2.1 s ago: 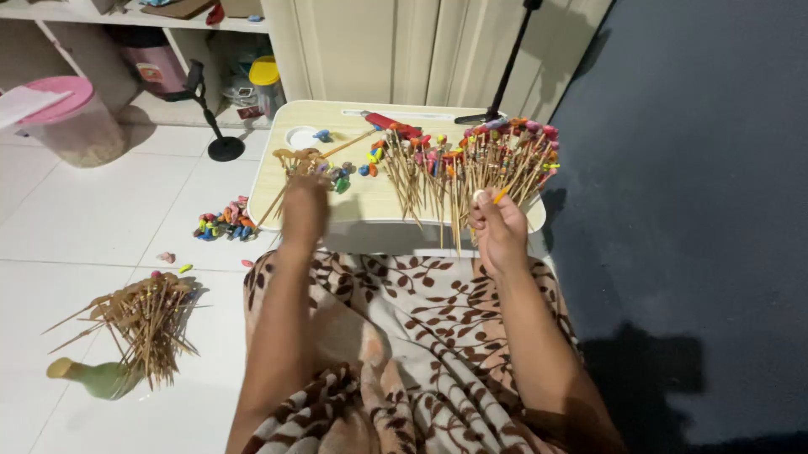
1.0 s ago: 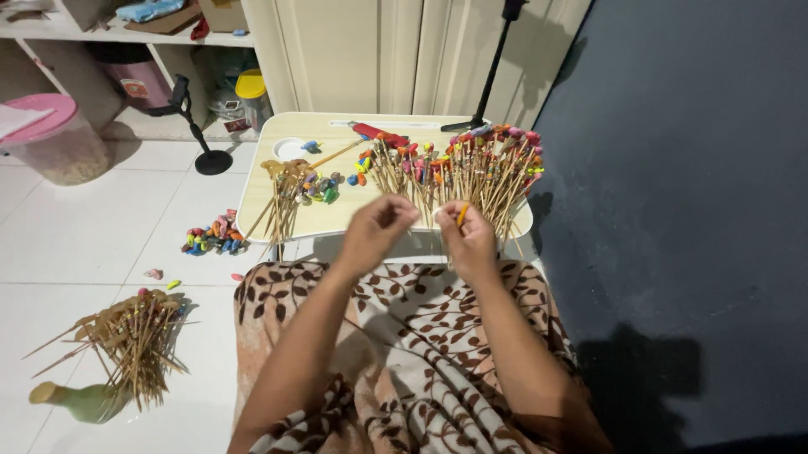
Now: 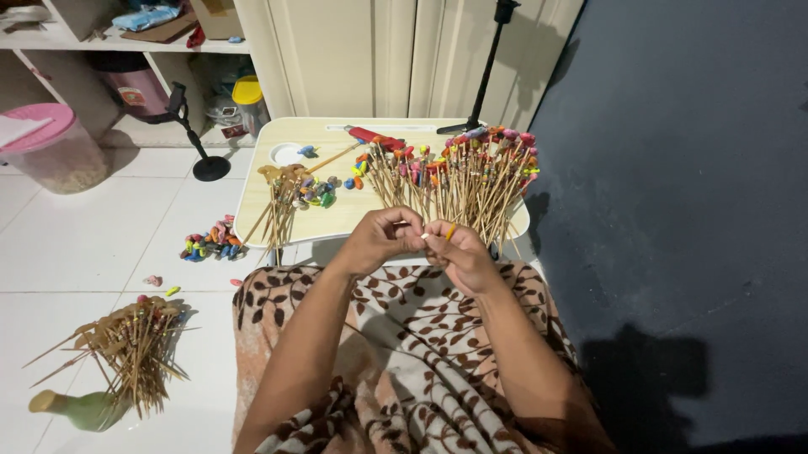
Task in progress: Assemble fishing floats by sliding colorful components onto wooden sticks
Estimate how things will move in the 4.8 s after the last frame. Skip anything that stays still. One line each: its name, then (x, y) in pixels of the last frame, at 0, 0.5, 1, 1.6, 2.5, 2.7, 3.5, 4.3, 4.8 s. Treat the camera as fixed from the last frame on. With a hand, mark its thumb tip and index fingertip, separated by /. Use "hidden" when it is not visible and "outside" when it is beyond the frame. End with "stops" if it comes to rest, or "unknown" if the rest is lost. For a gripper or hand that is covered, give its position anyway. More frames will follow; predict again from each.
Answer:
small white float piece: (424, 236) (428, 218) (426, 225) (436, 229) (428, 222) stops
short orange pencil-like tool: (451, 232) (457, 220) (454, 227) (451, 235) (458, 229) (459, 228) hidden (468, 227) (464, 224)
left hand: (429, 244)/(424, 231) (417, 217)/(421, 209) (421, 230)/(422, 224) (426, 236)/(430, 228) (419, 224)/(421, 217) (422, 226)/(426, 218) stops
right hand: (430, 232)/(421, 234) (440, 217)/(432, 220) (428, 237)/(429, 229) (419, 240)/(421, 211) (436, 225)/(434, 218) (423, 236)/(431, 209) (433, 225)/(427, 213) (438, 230)/(442, 223) (440, 221)/(437, 218)

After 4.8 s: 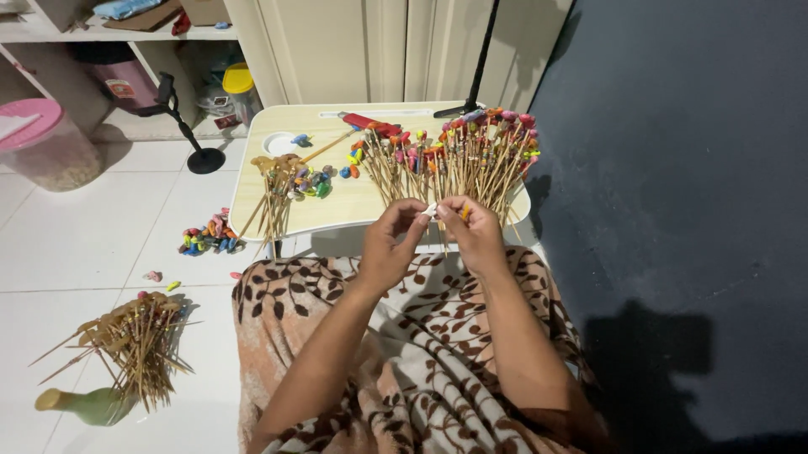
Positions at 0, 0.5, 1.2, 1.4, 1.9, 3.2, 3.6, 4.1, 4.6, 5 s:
small white float piece: (431, 209) (434, 221) (427, 226) (426, 212) (419, 189) (422, 212) (428, 220) (425, 216) (424, 212) (422, 219)
short orange pencil-like tool: (466, 213) (464, 229) (458, 237) (459, 227) (448, 205) (461, 225) (461, 229) (463, 235) (462, 227) (456, 238)
left hand: (426, 219)/(426, 209) (430, 227)/(431, 223) (421, 229)/(424, 222) (425, 221)/(422, 207) (414, 191)/(412, 186) (422, 226)/(412, 213) (426, 231)/(420, 216) (418, 218)/(419, 213) (421, 221)/(418, 207) (409, 220)/(408, 216)
right hand: (441, 210)/(438, 208) (443, 220)/(439, 222) (433, 227)/(434, 223) (435, 215)/(434, 212) (425, 190)/(425, 183) (433, 211)/(430, 204) (427, 222)/(424, 209) (432, 217)/(431, 212) (431, 216)/(428, 210) (422, 230)/(426, 210)

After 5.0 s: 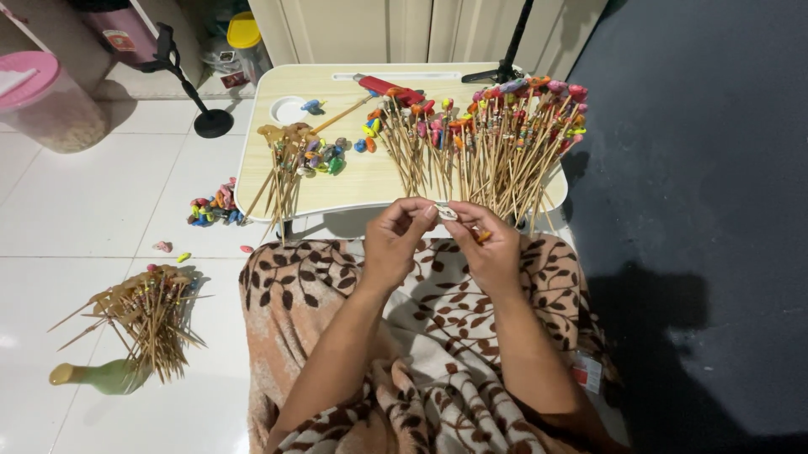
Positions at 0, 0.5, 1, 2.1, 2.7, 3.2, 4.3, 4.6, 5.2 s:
short orange pencil-like tool: (484, 236) (474, 196) (466, 162) (441, 167) (428, 176) (437, 173) hidden hidden (469, 256)
wooden float stick: hidden hidden hidden hidden hidden hidden (439, 220) (443, 230) (459, 229)
orange float piece: hidden hidden hidden hidden hidden hidden (412, 218) (417, 242) (439, 242)
left hand: (431, 213)/(431, 208) (416, 206)/(410, 197) (324, 152)/(319, 146) (406, 165)/(403, 162) (409, 170)/(401, 167) (410, 167)/(402, 171) (423, 253)/(395, 217) (429, 249)/(422, 227) (451, 253)/(443, 228)
right hand: (446, 225)/(451, 203) (440, 209)/(438, 198) (459, 159)/(445, 152) (433, 172)/(436, 176) (412, 176)/(409, 163) (426, 190)/(428, 174) (452, 233)/(434, 220) (451, 226)/(452, 206) (457, 248)/(456, 245)

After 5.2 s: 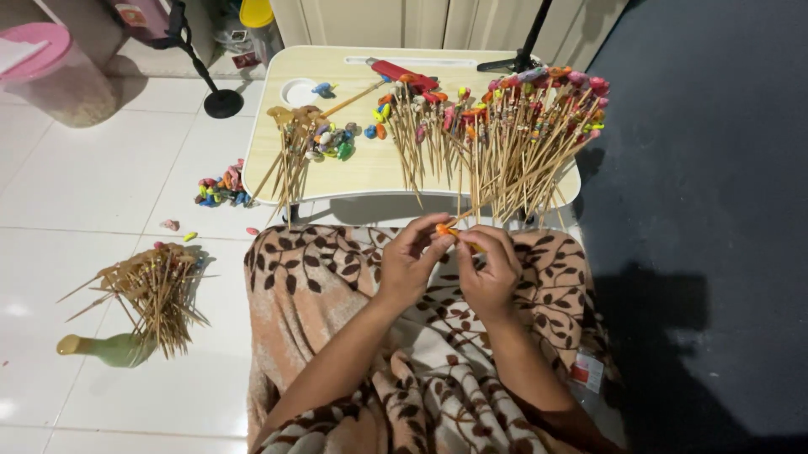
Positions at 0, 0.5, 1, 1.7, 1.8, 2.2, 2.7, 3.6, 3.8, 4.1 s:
short orange pencil-like tool: (472, 245) (476, 249) (467, 233) (462, 226) (467, 226) (457, 227) hidden hidden hidden hidden
wooden float stick: (463, 217) (468, 217) (460, 212) (516, 228) (514, 220) (455, 208) (472, 223) (504, 251) (495, 249) (507, 270)
orange float piece: (443, 230) (445, 232) (432, 222) (438, 218) (439, 218) (429, 212) (432, 222) (435, 211) (433, 216) (443, 221)
left hand: (455, 241)/(447, 215) (454, 244)/(448, 219) (441, 231)/(428, 196) (438, 226)/(444, 203) (440, 224)/(445, 202) (433, 223)/(431, 205) (430, 227)/(436, 205) (439, 218)/(443, 202) (437, 220)/(438, 202) (453, 240)/(453, 212)
right hand: (461, 236)/(460, 233) (462, 237)/(457, 235) (455, 226)/(450, 221) (453, 229)/(452, 220) (454, 228)/(457, 221) (438, 226)/(440, 219) (449, 226)/(452, 232) (445, 225)/(448, 218) (442, 227)/(445, 212) (450, 228)/(450, 212)

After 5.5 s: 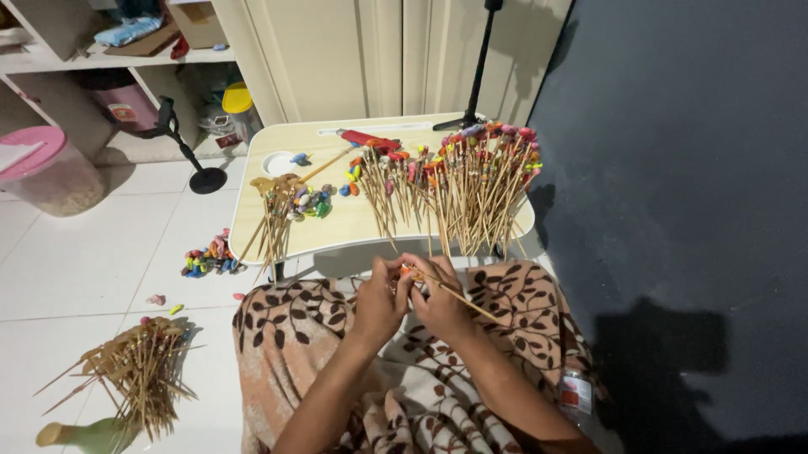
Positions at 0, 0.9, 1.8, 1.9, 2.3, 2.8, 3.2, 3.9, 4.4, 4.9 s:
small white float piece: hidden hidden (425, 274) (432, 274) (433, 280) (431, 277) (425, 268) (425, 271) (430, 257) (429, 251)
short orange pencil-like tool: hidden (425, 288) (432, 278) (449, 273) (458, 274) (448, 266) (445, 266) (439, 260) (446, 250) (451, 253)
wooden float stick: (457, 296) (398, 247) (380, 253) (378, 254) (369, 257) (398, 259) (408, 265) (409, 268) (397, 258) (387, 249)
left hand: (413, 274)/(400, 269) (412, 272)/(413, 268) (407, 272)/(399, 265) (422, 280)/(416, 261) (433, 292)/(431, 271) (432, 290)/(434, 268) (426, 283)/(428, 259) (430, 287)/(432, 266) (424, 268)/(423, 244) (420, 259)/(415, 246)
right hand: (412, 282)/(403, 254) (410, 285)/(427, 285) (434, 283)/(418, 257) (440, 276)/(424, 261) (437, 277)/(432, 273) (437, 278)/(430, 268) (436, 273)/(426, 261) (429, 272)/(431, 263) (434, 257)/(433, 252) (431, 254)/(435, 253)

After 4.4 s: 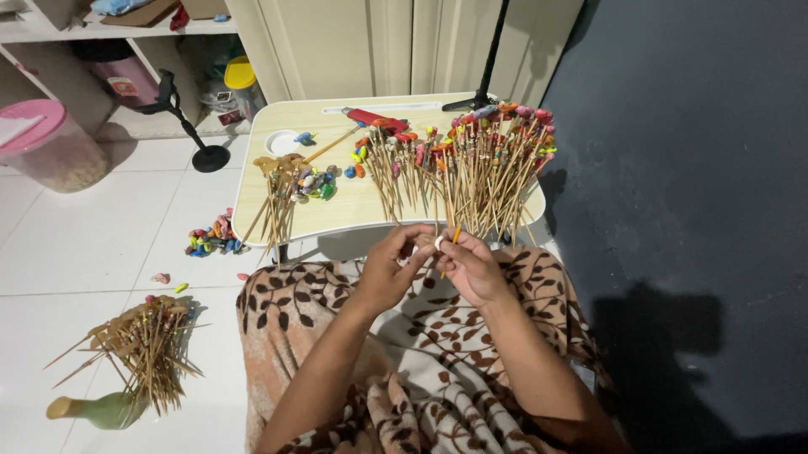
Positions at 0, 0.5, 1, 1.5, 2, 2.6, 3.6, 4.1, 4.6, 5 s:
small white float piece: (439, 242) (438, 236) (433, 240) (418, 253) (422, 247) (420, 254) (434, 239) (435, 239) (426, 245) (426, 254)
short orange pencil-like tool: (456, 236) (461, 239) (451, 241) (434, 257) (440, 254) (441, 255) (453, 243) (457, 244) (452, 250) (449, 256)
wooden float stick: (406, 243) (395, 233) (386, 224) (389, 232) (399, 223) (401, 229) (258, 222) hidden hidden hidden
left hand: (433, 254)/(433, 229) (429, 244)/(424, 230) (371, 216)/(383, 209) (361, 196)/(363, 185) (369, 202)/(372, 190) (375, 207)/(380, 195) (319, 190)/(316, 183) (287, 192)/(278, 192) (425, 255)/(418, 242) (426, 260)/(419, 255)
right hand: (444, 242)/(443, 237) (440, 239)/(444, 238) (436, 242)/(437, 243) (418, 259)/(420, 257) (428, 253)/(430, 250) (424, 255)/(430, 250) (437, 241)/(438, 239) (438, 243)/(437, 238) (429, 247)/(429, 243) (431, 259)/(427, 255)

